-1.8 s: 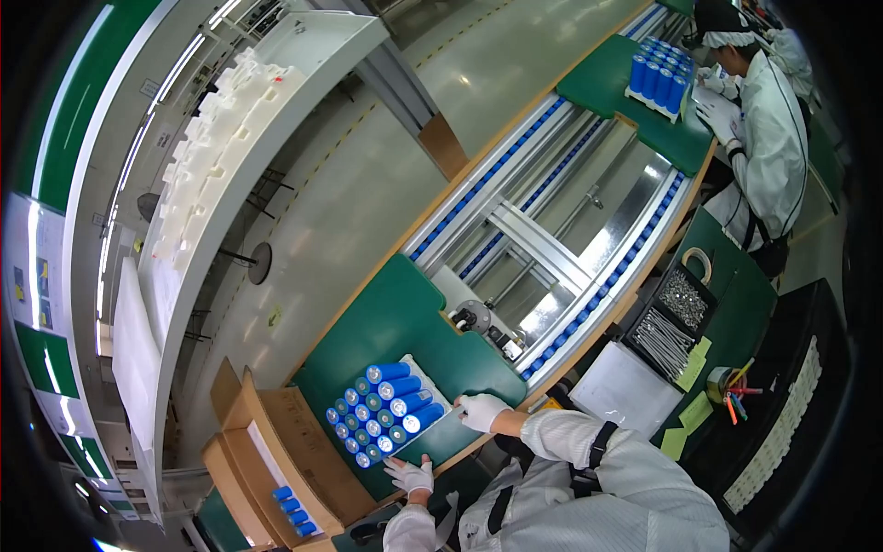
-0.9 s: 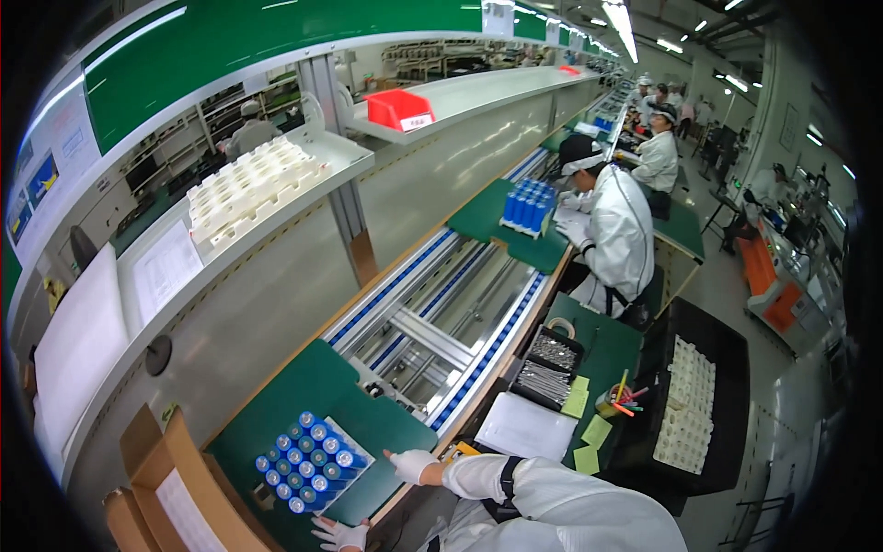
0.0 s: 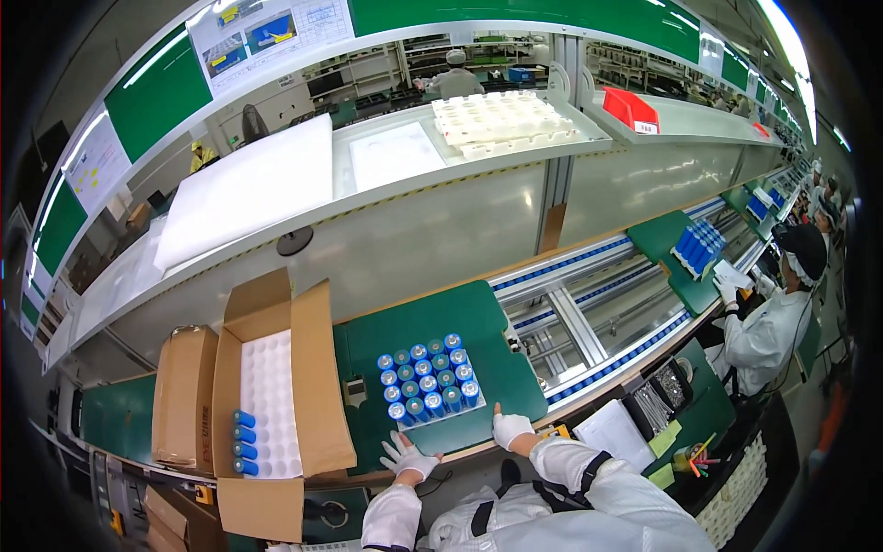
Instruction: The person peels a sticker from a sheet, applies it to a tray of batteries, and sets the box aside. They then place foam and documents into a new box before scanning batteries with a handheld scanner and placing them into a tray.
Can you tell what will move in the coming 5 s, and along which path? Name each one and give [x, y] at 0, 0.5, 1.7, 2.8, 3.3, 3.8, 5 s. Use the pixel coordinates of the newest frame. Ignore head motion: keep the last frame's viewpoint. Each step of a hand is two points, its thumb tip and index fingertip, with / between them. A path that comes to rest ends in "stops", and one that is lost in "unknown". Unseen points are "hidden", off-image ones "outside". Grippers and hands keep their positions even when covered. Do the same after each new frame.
paper form in clear sleeve: [613, 435] [613, 435] [611, 422] [511, 436] [515, 419] [524, 376] [491, 401]
left hand: [441, 456]/[397, 434] [444, 456]/[399, 432] outside [511, 466]/[506, 451] [475, 440]/[479, 435] [397, 506]/[401, 506] outside
right hand: [501, 426]/[501, 404] [503, 426]/[505, 403] [586, 435]/[599, 417] [517, 489]/[517, 477] [559, 427]/[558, 427] [554, 384]/[556, 384] outside

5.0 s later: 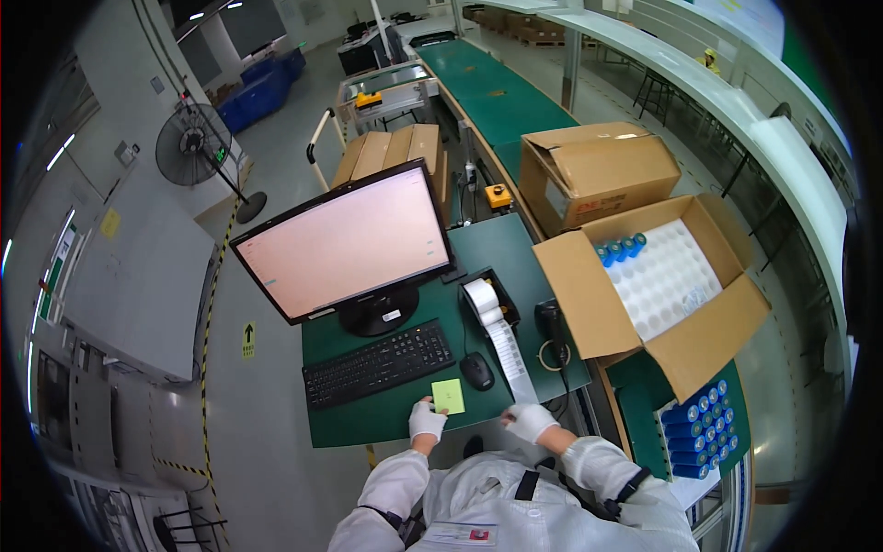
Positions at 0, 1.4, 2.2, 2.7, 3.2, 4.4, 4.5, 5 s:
green paper label: [448, 396] [445, 395] [444, 406] [477, 427] [479, 407] [492, 367] [502, 368] [511, 380]
thin tape roll: [553, 356] [553, 356] [553, 356] [553, 356] [551, 356] [530, 381] [525, 383] [538, 387]
left hand: [445, 412]/[430, 401] [454, 417]/[436, 388] [449, 415]/[450, 406] [465, 419]/[462, 402] [477, 406]/[475, 387] [502, 386]/[497, 374] [513, 389]/[508, 374] [516, 393]/[512, 387]
right hand: [502, 423]/[507, 418] [456, 400]/[458, 397] [461, 428]/[463, 426] [487, 422]/[487, 420] [544, 379]/[547, 374] [534, 393]/[537, 388] [530, 397]/[534, 391] [527, 399]/[532, 398]

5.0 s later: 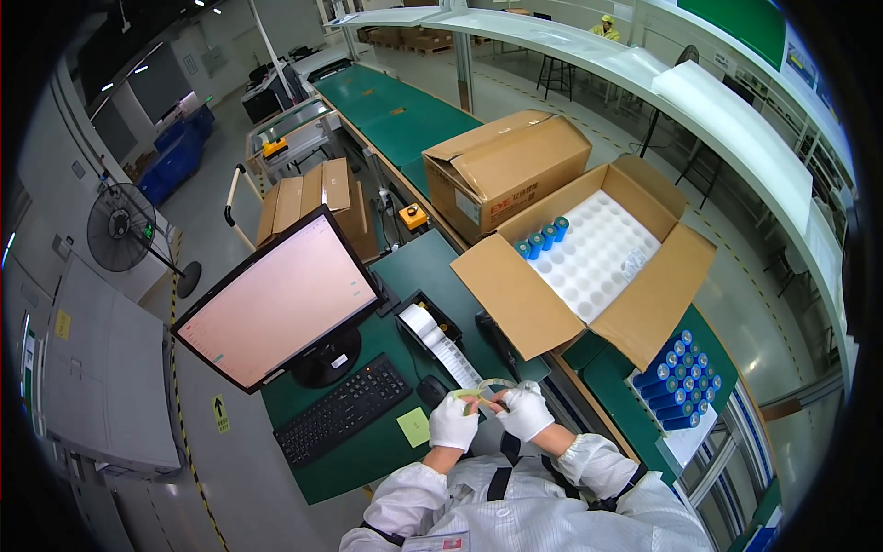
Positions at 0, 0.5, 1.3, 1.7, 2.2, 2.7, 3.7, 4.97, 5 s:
green paper label: [466, 396] [469, 401] [433, 394] [432, 424] [430, 421] [463, 410] [534, 416] [625, 407] [626, 406]
thin tape roll: [497, 393] [497, 399] [517, 384] [489, 361] stops
left hand: [479, 404]/[473, 400] [477, 410]/[472, 409] [443, 400]/[440, 398] [441, 418]/[440, 416] [448, 419]/[446, 417] [470, 412]/[459, 388] [540, 427]/[524, 382] [609, 409]/[608, 362] [612, 408]/[612, 362]
right hand: [490, 407]/[495, 404] [493, 405]/[495, 402] [516, 377]/[511, 376] [478, 371]/[475, 352] [459, 407]/[462, 403] [487, 410]/[491, 411] [547, 418]/[555, 415] [632, 417]/[631, 417] [633, 416]/[632, 417]

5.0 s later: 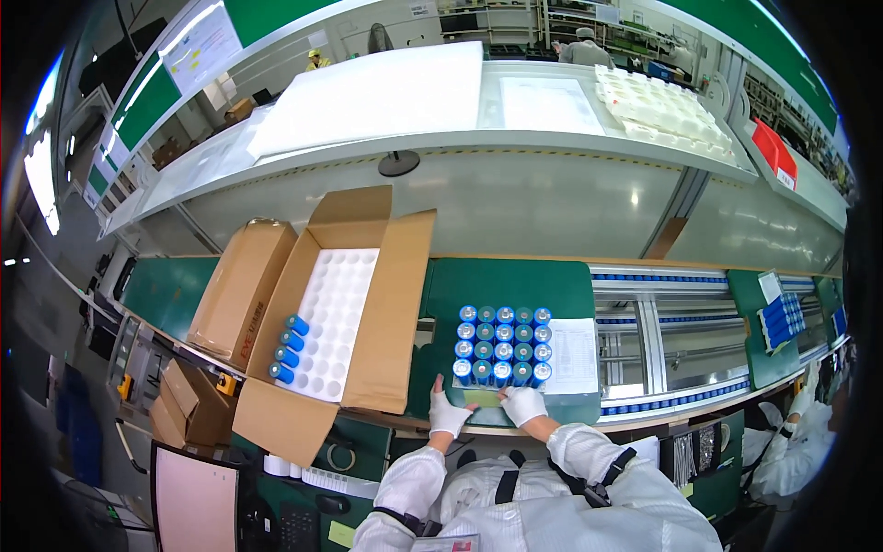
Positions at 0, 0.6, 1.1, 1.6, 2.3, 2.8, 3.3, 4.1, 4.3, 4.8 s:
open cardboard box with foam insert and batteries: [331, 320] [331, 320] [331, 320] [331, 320] [331, 320] [331, 320] [331, 320] [348, 323] [350, 324] [360, 317]
left hand: [476, 407]/[437, 376] [487, 392]/[451, 362] [488, 395]/[451, 358] [487, 393]/[451, 357] [486, 388]/[452, 354] [474, 396]/[440, 365] [332, 416]/[326, 395] [329, 415]/[306, 398] [338, 413]/[317, 396] [332, 410]/[307, 381]
right hand: [499, 398]/[502, 397] [502, 394]/[506, 395] [498, 401]/[502, 400] [499, 395]/[504, 396] [526, 419]/[530, 418] [585, 454]/[599, 456] [584, 459]/[593, 466] [428, 397]/[423, 376] [396, 395]/[411, 344] [410, 360]/[436, 319]

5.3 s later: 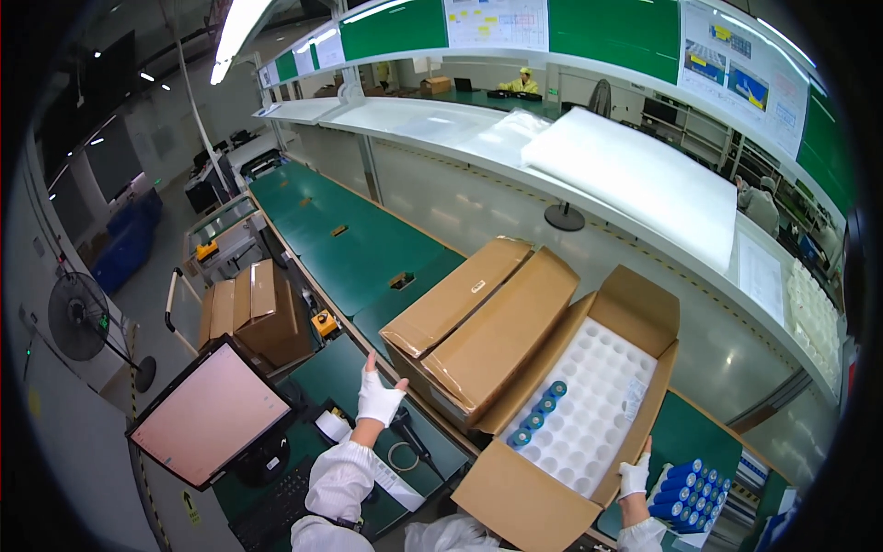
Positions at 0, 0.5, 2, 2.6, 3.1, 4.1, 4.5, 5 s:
closed cardboard box: [480, 327] [475, 323] [499, 335] [445, 315] [436, 295] [442, 296] [450, 295] [450, 295]
open cardboard box with foam insert and batteries: [582, 407] [599, 413] [607, 383] [607, 383] [607, 383] [654, 440] [649, 444] [609, 412]
left hand: [404, 384]/[371, 352] [413, 374]/[381, 343] [436, 394]/[409, 375] [353, 311]/[357, 308] [353, 321]/[352, 317] [360, 322]/[347, 303] [578, 518]/[595, 497] [520, 479]/[522, 460]
right hand: [618, 469]/[649, 434] [636, 471]/[664, 442] [536, 339]/[544, 347] [456, 342]/[486, 348] [462, 303]/[486, 306] [687, 427]/[702, 423] [685, 493]/[698, 485] [623, 482]/[641, 471]

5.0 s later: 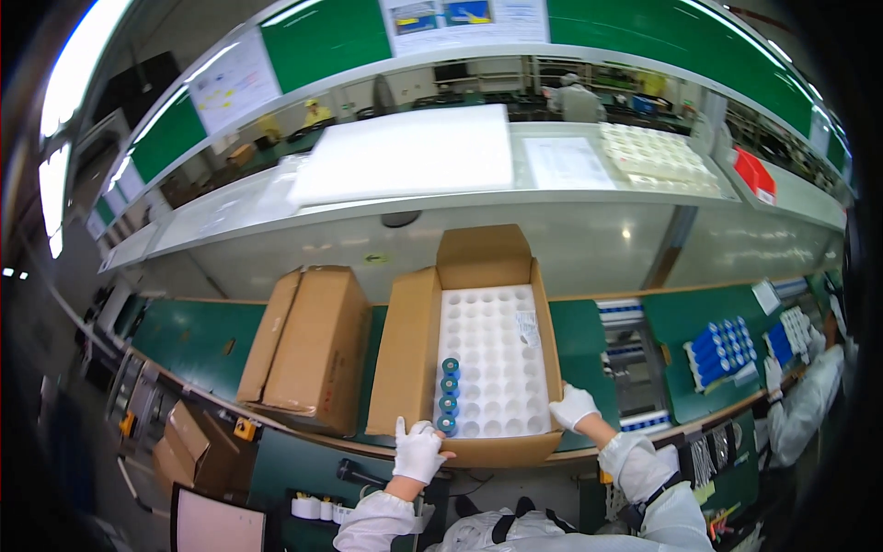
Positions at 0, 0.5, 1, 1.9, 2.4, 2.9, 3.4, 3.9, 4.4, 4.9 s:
open cardboard box with foam insert and batteries: [486, 359] [436, 362] [400, 363] [506, 358] stops
white plastic holder with round holes: hidden hidden hidden hidden hidden hidden [698, 433] [608, 433] [607, 424] [635, 419]
left hand: [451, 456]/[440, 441] [401, 445]/[388, 430] [350, 453]/[340, 442] [475, 442]/[451, 430] unknown
right hand: [551, 403]/[566, 383] [503, 405]/[513, 389] [448, 414]/[466, 404] [657, 442]/[655, 433] outside unknown

